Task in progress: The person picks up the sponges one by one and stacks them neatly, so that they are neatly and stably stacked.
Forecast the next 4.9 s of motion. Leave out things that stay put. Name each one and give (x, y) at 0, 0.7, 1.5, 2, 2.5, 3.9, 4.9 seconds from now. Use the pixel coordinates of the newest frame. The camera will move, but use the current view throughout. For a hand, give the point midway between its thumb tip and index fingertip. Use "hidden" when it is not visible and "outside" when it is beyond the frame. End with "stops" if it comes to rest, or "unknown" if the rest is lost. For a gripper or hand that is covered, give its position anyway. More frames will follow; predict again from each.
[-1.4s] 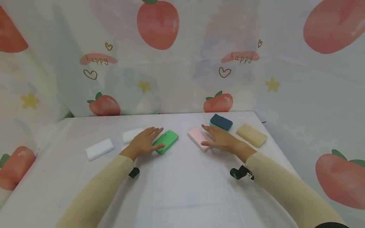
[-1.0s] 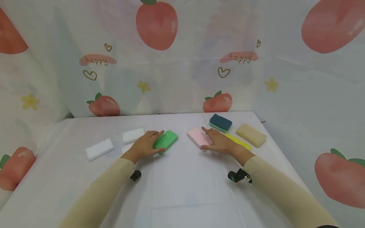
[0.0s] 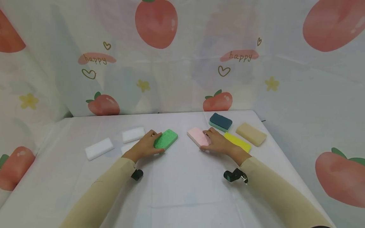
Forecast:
green sponge: (165, 141) (166, 140) (171, 143) (175, 145) (178, 144) stops
left hand: (170, 141) (171, 141) (176, 143) (179, 145) stops

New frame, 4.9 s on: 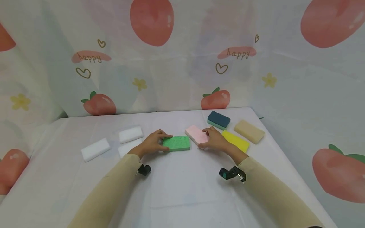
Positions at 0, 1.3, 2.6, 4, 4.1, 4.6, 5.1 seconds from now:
pink sponge: (197, 136) (196, 133) (188, 134) (181, 138) (181, 138) (179, 138) (178, 140)
right hand: (207, 138) (207, 135) (199, 135) (192, 138) stops

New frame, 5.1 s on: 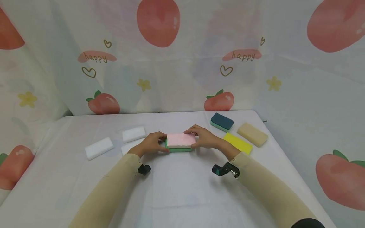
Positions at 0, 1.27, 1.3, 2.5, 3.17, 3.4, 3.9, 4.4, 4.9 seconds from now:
right hand: (193, 139) (191, 140) (191, 140) (191, 140) (192, 140) (194, 140) (206, 138) (230, 136) (244, 138)

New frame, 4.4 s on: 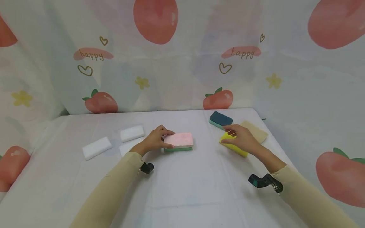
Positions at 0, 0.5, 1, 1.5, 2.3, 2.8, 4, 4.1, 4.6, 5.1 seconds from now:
yellow sponge: (234, 144) (234, 144) (234, 144) (236, 144) (236, 144) (235, 144) (235, 145) (235, 144) (230, 142) (224, 137)
right hand: (229, 135) (244, 137) (248, 141) (246, 144) (245, 146) (245, 146) (244, 146) (244, 146) (240, 143) (234, 139)

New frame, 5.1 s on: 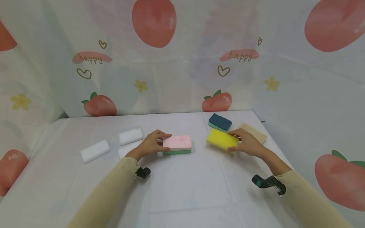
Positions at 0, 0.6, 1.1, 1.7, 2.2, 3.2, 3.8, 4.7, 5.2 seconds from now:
yellow sponge: (222, 140) (214, 135) (208, 134) (201, 133) (196, 133) (187, 134) (183, 136) (179, 138) (178, 139)
right hand: (233, 141) (225, 137) (219, 134) (213, 134) (208, 133) (199, 134) (194, 135) (190, 138) (189, 138)

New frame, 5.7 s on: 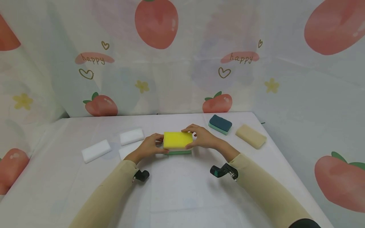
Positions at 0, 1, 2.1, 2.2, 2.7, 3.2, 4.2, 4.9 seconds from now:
left hand: (176, 144) (174, 140) (182, 140) stops
right hand: (189, 139) (189, 140) (189, 140) (190, 140) (192, 139) (198, 139) (247, 127) (260, 135)

